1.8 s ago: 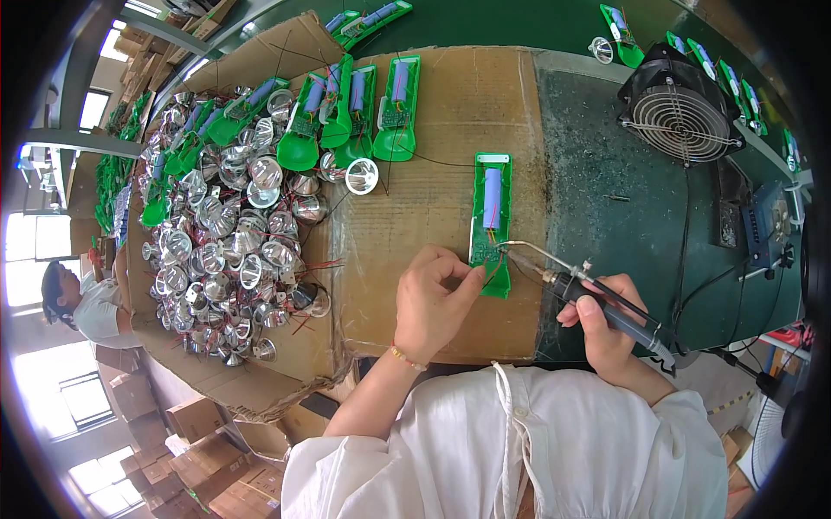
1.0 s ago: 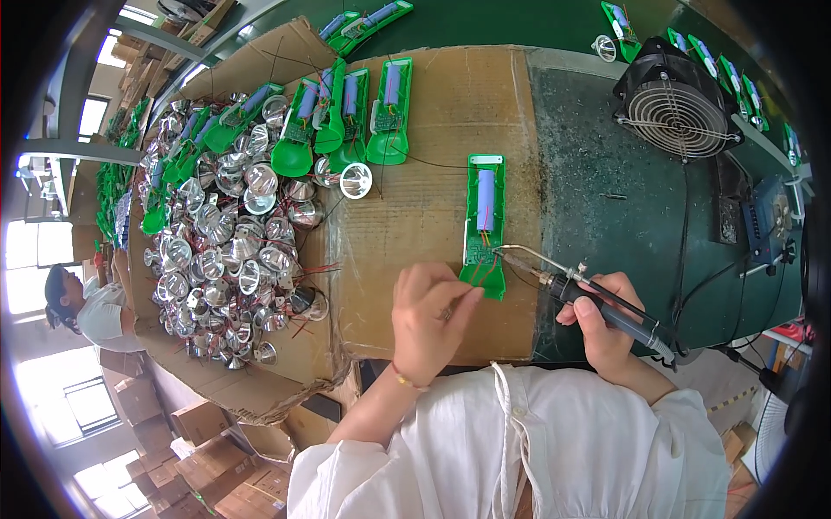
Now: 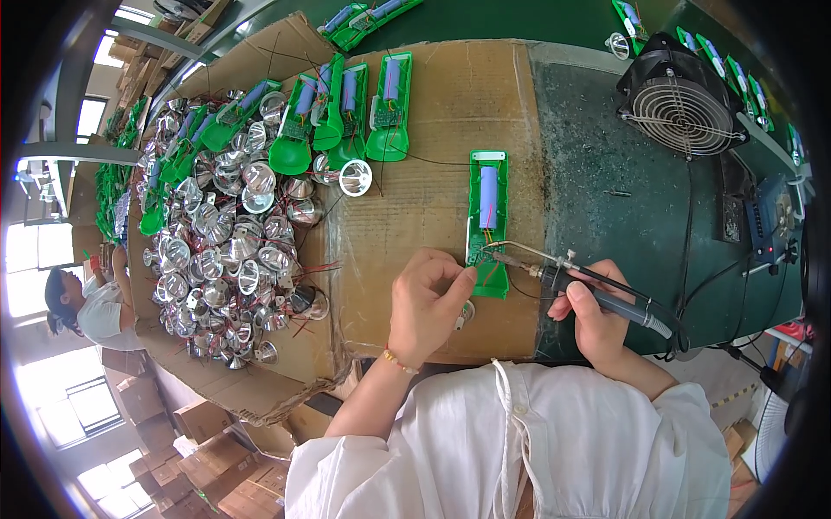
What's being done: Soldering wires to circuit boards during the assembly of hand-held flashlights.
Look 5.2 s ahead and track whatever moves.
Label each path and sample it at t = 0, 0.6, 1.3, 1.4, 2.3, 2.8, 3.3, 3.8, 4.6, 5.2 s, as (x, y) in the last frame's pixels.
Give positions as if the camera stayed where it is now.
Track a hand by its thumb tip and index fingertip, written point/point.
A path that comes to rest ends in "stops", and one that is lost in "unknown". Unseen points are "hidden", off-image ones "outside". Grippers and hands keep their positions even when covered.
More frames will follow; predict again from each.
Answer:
soldering iron with solder feeder: (595, 292) (603, 288) (642, 262) (644, 264) (641, 262) (611, 293) (582, 293) (575, 283) (585, 282) (586, 290)
green flashlight housing with battery: hidden (488, 223) (512, 34) (502, 9) (565, 4) stops
green flashlight housing with battery: (390, 108) (390, 108) (390, 108) (390, 108) (390, 108) (390, 108) (390, 108) (476, 208) stops
silver reflector cup with wires: hidden (464, 314) (522, 105) (517, 55) (519, 34) stops
silver reflector cup with wires: (355, 178) (355, 178) (355, 178) (355, 178) (355, 178) (386, 263) hidden hidden (418, 269) hidden
right hand: (575, 281)/(578, 275) (589, 279)/(589, 272) (631, 243)/(626, 239) (628, 244)/(626, 241) (629, 241)/(624, 237) (592, 283)/(595, 274) (551, 286)/(558, 272) (544, 273)/(552, 264) (565, 272)/(570, 264) (564, 279)/(571, 270)

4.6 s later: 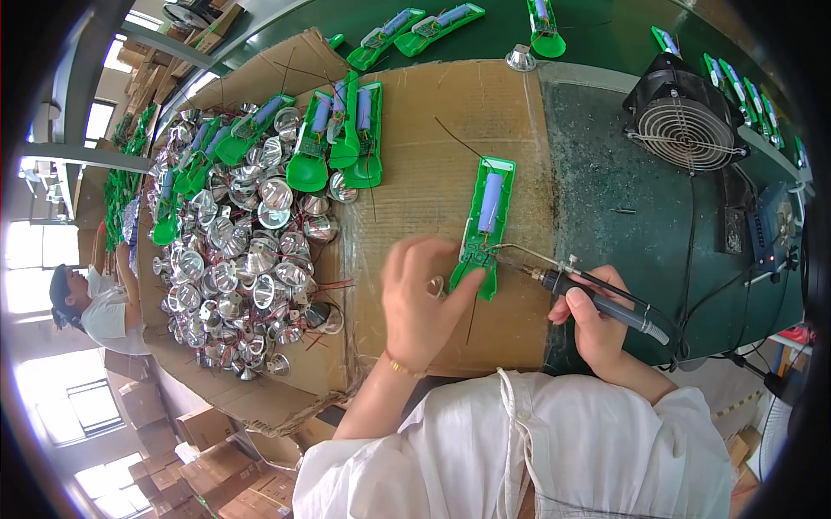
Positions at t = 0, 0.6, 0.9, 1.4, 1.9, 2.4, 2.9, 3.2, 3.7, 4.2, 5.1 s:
soldering iron with solder feeder: (592, 297) (593, 305) (587, 301) (590, 305) (614, 291) (633, 279) (635, 280) (641, 263) (643, 281) (591, 299) (595, 296)
green flashlight housing with battery: (484, 228) (484, 229) (488, 227) (488, 228) (489, 222) (527, 41) (539, 15) stops
green flashlight housing with battery: (439, 29) (439, 29) (439, 29) (439, 29) (439, 29) (439, 29) (472, 46) (481, 197) (484, 213) stops
silver reflector cup with wires: (435, 285) hidden hidden hidden hidden (514, 102) (516, 41) stops
left hand: (462, 273)/(443, 253) (470, 275)/(464, 274) (478, 268)/(469, 269) (479, 270)/(470, 271) (474, 265)/(465, 266) (490, 75)/(481, 81) (461, 96)/(448, 107) (506, 264)/(482, 276) (310, 217)/(310, 219) (469, 255)/(461, 252) (467, 251)/(458, 232)
right hand: (574, 288)/(578, 280) (572, 295)/(579, 286) (564, 294)/(570, 288) (566, 297)/(573, 289) (594, 281)/(600, 272) (609, 260)/(613, 257) (614, 261)/(615, 259) (626, 247)/(624, 244) (628, 260)/(626, 256) (561, 293)/(571, 279) (572, 287)/(578, 278)

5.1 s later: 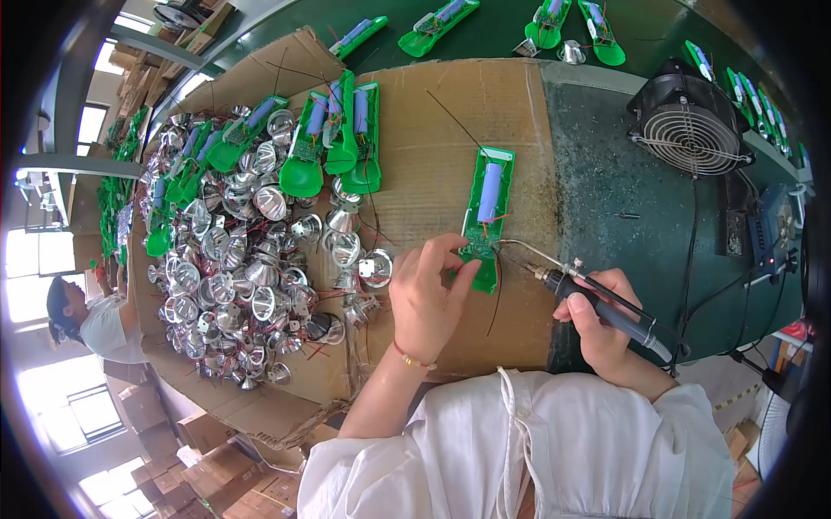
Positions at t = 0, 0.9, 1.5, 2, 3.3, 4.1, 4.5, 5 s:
soldering iron with solder feeder: (599, 304) (610, 305) (609, 303) (606, 306) (595, 290) (608, 292) (623, 287) (639, 279)
green flashlight housing with battery: (486, 218) (483, 219) (483, 219) (483, 219) (486, 219) (487, 220) (486, 217) (554, 37)
silver reflector cup with wires: hidden (365, 307) (384, 314) hidden (453, 310) (453, 311) (456, 305) (539, 84)
left hand: (469, 260)/(459, 241) (393, 299)/(386, 286) (408, 313)/(389, 295) (415, 305)/(424, 292) (461, 255)/(452, 260) (462, 256)/(451, 259) (460, 259)/(445, 255) (536, 60)/(515, 61)
right hand: (575, 295)/(581, 285) (584, 294)/(591, 281) (582, 295)/(589, 284) (580, 300)/(586, 287) (569, 280)/(575, 272) (585, 281)/(589, 273) (606, 274)/(607, 268) (617, 261)/(619, 258)

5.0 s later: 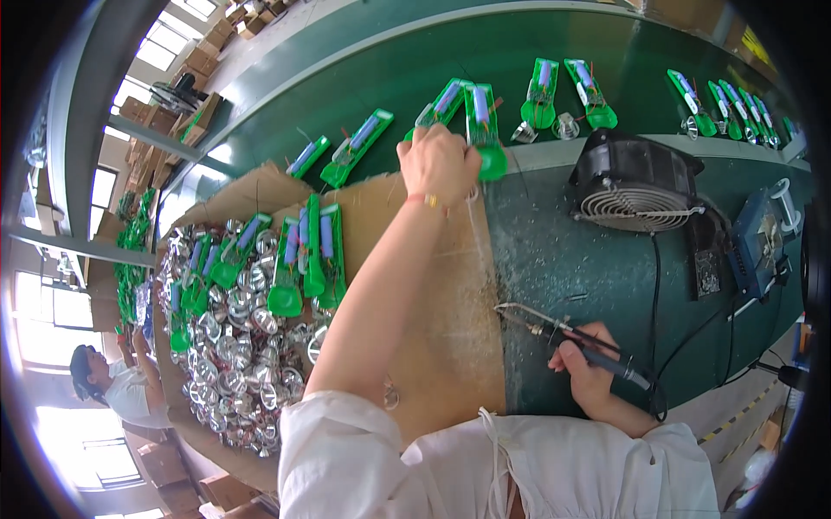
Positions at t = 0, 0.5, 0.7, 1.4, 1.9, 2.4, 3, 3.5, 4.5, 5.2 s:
soldering iron with solder feeder: (591, 353) (592, 354) (590, 346) (599, 361) (557, 387) (545, 370) (556, 376) (552, 383) (556, 395) (568, 392)
green flashlight housing with battery: (484, 131) (507, 121) stops
green flashlight housing with battery: (441, 108) (438, 151) (444, 265) (448, 323) (448, 323) (449, 321) (448, 324) (448, 326) stops
silver reflector cup with wires: (470, 192) (484, 156) stops
silver reflector cup with wires: (388, 394) (388, 394) (388, 394) (388, 394) (422, 410) hidden hidden hidden hidden hidden
left hand: (474, 156)/(457, 160) (411, 178)/(408, 178) (425, 305)/(413, 310) (387, 394)/(369, 383) (434, 365)/(431, 359) (442, 356)/(439, 354) (443, 357)/(440, 355) stops
right hand: (566, 341)/(570, 335) (563, 343)/(568, 337) (568, 334)/(572, 330) (576, 345)/(577, 338) (533, 383)/(541, 370) (517, 364)/(526, 359) (532, 366)/(538, 359) (526, 374)/(534, 366) (526, 387)/(536, 375) (542, 385)/(550, 371)

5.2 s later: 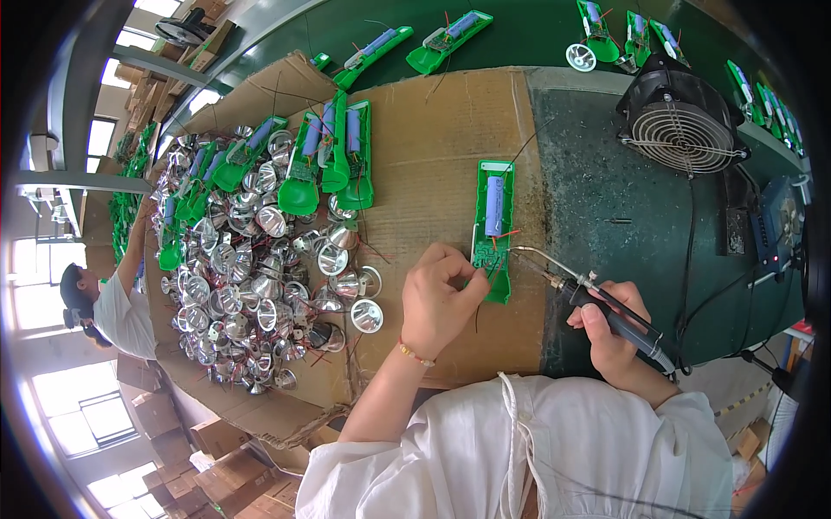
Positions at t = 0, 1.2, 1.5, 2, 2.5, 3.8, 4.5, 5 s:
soldering iron with solder feeder: (613, 319) (630, 281) (645, 276) (640, 284) (590, 314) (609, 310) (585, 310) (612, 302)
green flashlight housing with battery: (492, 231) (562, 29) stops
green flashlight housing with battery: (449, 42) (462, 54) (478, 219) (482, 232) stops
left hand: (479, 270)/(470, 276) (458, 95)/(435, 72) (497, 271)/(456, 248) (332, 279)/(325, 273) (465, 275)/(459, 278) (462, 285)/(452, 280) (468, 290)/(463, 285) (467, 287)/(462, 284)
right hand: (587, 308)/(593, 295) (609, 266)/(614, 263) (627, 256)/(627, 253) (620, 265)/(621, 259) (556, 304)/(568, 293) (583, 298)/(589, 287) (561, 303)/(569, 295) (588, 292)/(592, 281)

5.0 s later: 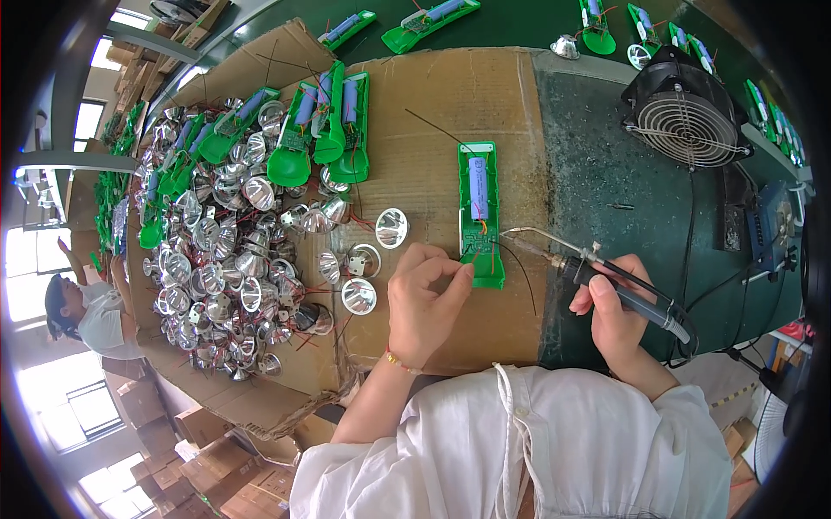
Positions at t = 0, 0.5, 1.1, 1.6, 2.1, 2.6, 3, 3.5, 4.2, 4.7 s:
soldering iron with solder feeder: (617, 289) (646, 272) (642, 270) (641, 268) (633, 281) (635, 291) (606, 292) (609, 290) (595, 269) (614, 278)
green flashlight housing with battery: (480, 214) (493, 204) (572, 5) stops
green flashlight housing with battery: (430, 23) (430, 23) (459, 33) (492, 194) stops
silver reflector cup with wires: hidden (472, 312) (533, 18) stops
silver reflector cup with wires: (391, 228) (391, 228) (391, 228) (391, 228) (437, 269) (445, 278) hidden hidden hidden hidden
left hand: (466, 269)/(460, 267) (468, 257)/(464, 258) (444, 73)/(416, 56) (358, 235)/(346, 258) (432, 257)/(426, 247) (460, 236)/(454, 239) (485, 236)/(475, 237) (486, 229)/(474, 234) (484, 230)/(472, 237) (483, 230)/(466, 237)
right hand: (594, 278)/(597, 267) (629, 256)/(631, 251) (615, 249)/(619, 249) (624, 249)/(626, 245) (617, 268)/(621, 259) (615, 274)/(620, 267) (575, 277)/(584, 268) (584, 277)/(588, 266) (572, 253)/(576, 251) (586, 259)/(592, 254)

